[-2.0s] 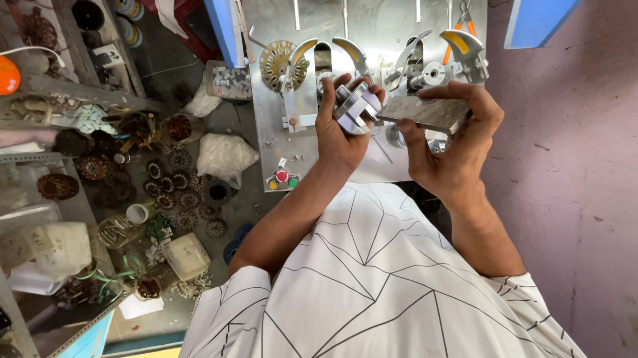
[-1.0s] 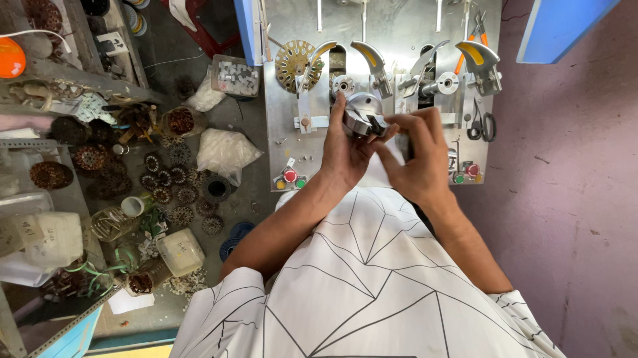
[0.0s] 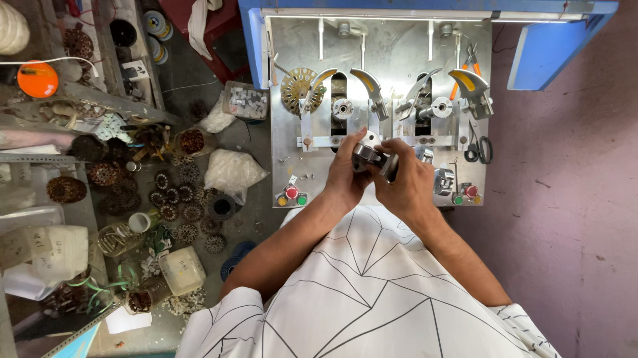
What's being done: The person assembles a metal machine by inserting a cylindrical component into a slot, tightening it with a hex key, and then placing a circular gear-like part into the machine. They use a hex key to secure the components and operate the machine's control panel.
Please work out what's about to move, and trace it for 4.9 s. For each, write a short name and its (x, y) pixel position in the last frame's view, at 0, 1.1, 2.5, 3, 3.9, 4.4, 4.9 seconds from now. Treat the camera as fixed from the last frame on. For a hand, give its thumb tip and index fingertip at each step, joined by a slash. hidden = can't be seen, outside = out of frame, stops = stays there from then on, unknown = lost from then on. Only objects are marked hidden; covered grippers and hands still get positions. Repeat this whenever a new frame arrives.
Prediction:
round slotted steel fixture: (368, 155) (374, 159) (374, 177) (374, 174) (380, 171) (382, 170) (377, 175)
flat grey sharpening stone: (390, 165) (403, 165) (420, 179) (448, 179) (423, 176) (430, 177) (421, 184)
left hand: (358, 133)/(360, 138) (357, 131)/(390, 139) (368, 146)/(396, 164) (366, 152)/(393, 151) (386, 166)/(396, 128) (385, 166)/(396, 129) (383, 175)/(394, 130)
right hand: (368, 161)/(387, 138) (381, 171)/(397, 147) (452, 160)/(432, 170) (443, 183)/(448, 170) (387, 181)/(418, 154) (392, 177)/(422, 153) (383, 184)/(412, 152)

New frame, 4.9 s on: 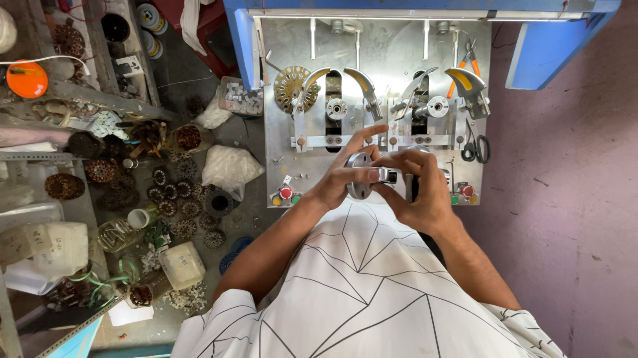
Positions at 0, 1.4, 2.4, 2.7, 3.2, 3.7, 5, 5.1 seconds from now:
round slotted steel fixture: (369, 176) (356, 137) (356, 155) (354, 157) (354, 158) (356, 162) (360, 168) (361, 168)
flat grey sharpening stone: (414, 186) (398, 175) hidden hidden hidden hidden hidden hidden
left hand: (374, 178)/(387, 130) (329, 121)/(353, 108) (343, 118)/(370, 136) (344, 123)/(371, 141) (346, 123)/(372, 142) (349, 123)/(375, 146) (357, 134)/(379, 154) (357, 135)/(379, 155)
right hand: (376, 185)/(404, 153) (475, 184)/(430, 188) (375, 169)/(359, 152) (374, 170)/(359, 155) (373, 172)/(361, 155) (374, 175)/(365, 160) (378, 182)/(369, 165) (378, 183)/(369, 166)

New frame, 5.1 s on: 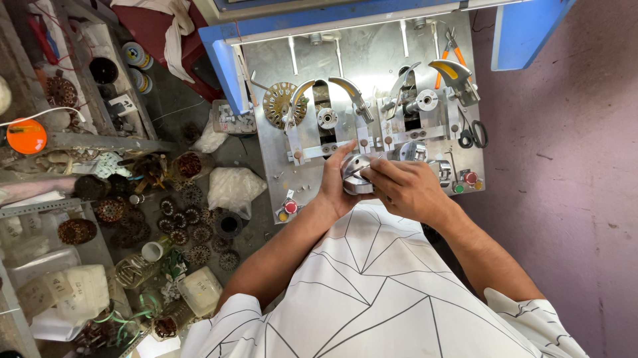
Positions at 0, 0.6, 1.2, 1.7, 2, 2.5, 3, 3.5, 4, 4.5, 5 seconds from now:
round slotted steel fixture: (358, 174) (357, 175) (365, 174) (368, 165) (389, 152) (403, 154) (340, 183) (326, 157) (328, 154) (329, 157) (325, 148)
left hand: (348, 142)/(373, 158) (348, 144)/(373, 159) (348, 145)/(371, 160) (320, 153)/(345, 160) (328, 146)/(350, 152) (348, 153)/(370, 156) (329, 175)/(345, 183) (329, 151)/(338, 160) (319, 147)/(327, 155) (325, 162)/(326, 151) (326, 157)/(323, 142)
right hand: (376, 187)/(364, 171) (375, 188)/(366, 172) (389, 189)/(393, 166) outside outside (609, 125)/(630, 117) (366, 186)/(357, 164) (348, 159)/(343, 158) (346, 154)/(341, 154) stops

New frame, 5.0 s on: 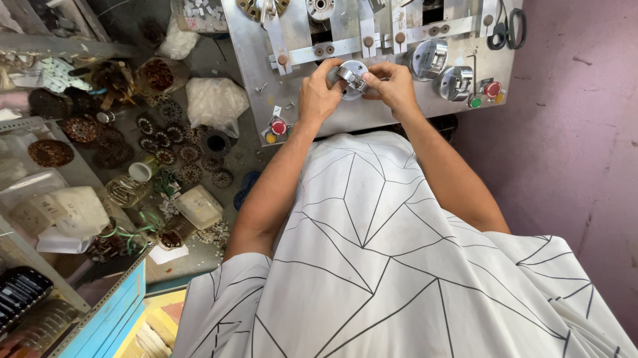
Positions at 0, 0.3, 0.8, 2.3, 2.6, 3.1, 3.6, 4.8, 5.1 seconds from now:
round slotted steel fixture: (352, 77) (349, 58) (344, 34) (358, 58) (358, 58) (358, 58) (358, 58) (323, 93) (319, 94)
left hand: (344, 83)/(341, 62) (349, 70)/(344, 51) (362, 61)/(345, 54) (271, 93)/(266, 75) (290, 95)/(287, 76) (308, 58)/(297, 34) (306, 28)/(300, 27) (339, 108)/(336, 107) (333, 105)/(329, 106)
right hand: (364, 75)/(364, 74) (372, 62)/(372, 63) (377, 35)/(383, 34) (310, 109)/(306, 87) (330, 117)/(333, 104) (344, 42)/(347, 30) (321, 33)/(322, 30) (338, 78)/(339, 75) (333, 78)/(328, 67)

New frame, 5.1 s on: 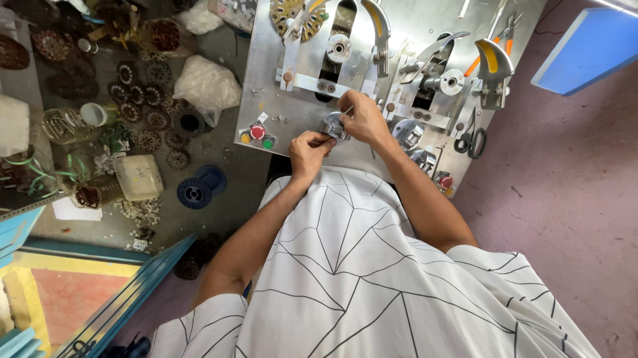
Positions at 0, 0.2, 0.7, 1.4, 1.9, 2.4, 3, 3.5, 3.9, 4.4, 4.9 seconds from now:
round slotted steel fixture: (335, 126) (335, 130) (342, 142) (348, 129) (357, 123) (358, 115) (352, 117) (352, 125) (350, 130) (347, 135) (345, 136)
steel hex key: (373, 152) (373, 152) hidden hidden hidden (368, 123) (368, 122) (357, 132) (355, 129) (349, 125) (350, 127)
left hand: (333, 140)/(328, 139) (333, 141)/(318, 134) (329, 133)/(330, 122) (331, 135)/(337, 106) (351, 145)/(350, 111) (351, 142)/(348, 109) (350, 142)/(346, 113) (349, 143)/(345, 118) (349, 150)/(344, 122) stops
right hand: (343, 118)/(343, 106) (342, 118)/(340, 110) (347, 146)/(354, 144) (353, 130)/(362, 118) (353, 126)/(363, 119) (365, 130)/(369, 130) (369, 125)/(369, 121) (351, 133)/(355, 130) (356, 133)/(354, 121) (347, 138)/(355, 126) (350, 139)/(351, 128)

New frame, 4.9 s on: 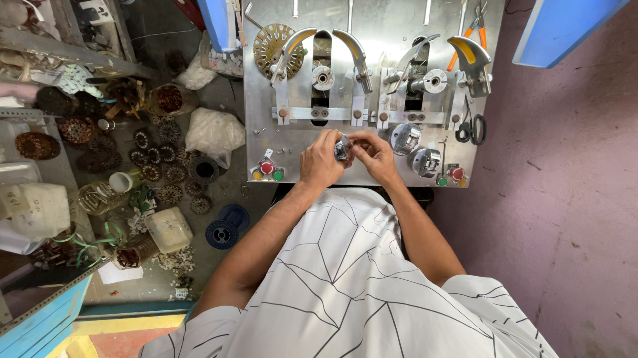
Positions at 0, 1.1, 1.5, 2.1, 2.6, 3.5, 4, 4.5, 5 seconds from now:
round slotted steel fixture: (342, 148) (328, 135) (332, 136) (333, 137) (331, 137) (331, 138) stops
steel hex key: (348, 138) (364, 136) (345, 129) (343, 133) (345, 134) (343, 134) (354, 139) (346, 139) (348, 144)
left hand: (352, 159)/(340, 138) (341, 150)/(318, 152) (342, 151)/(329, 129) (344, 153)/(325, 129) (344, 153)/(326, 129) (344, 152)/(325, 129) (339, 155)/(331, 128) stops
right hand: (352, 149)/(350, 139) (368, 135)/(366, 131) (349, 132)/(347, 126) (338, 139)/(346, 127) (336, 142)/(344, 132) (343, 140)/(341, 134) (354, 142)/(348, 135) (352, 142)/(345, 139) (347, 147)/(346, 140)

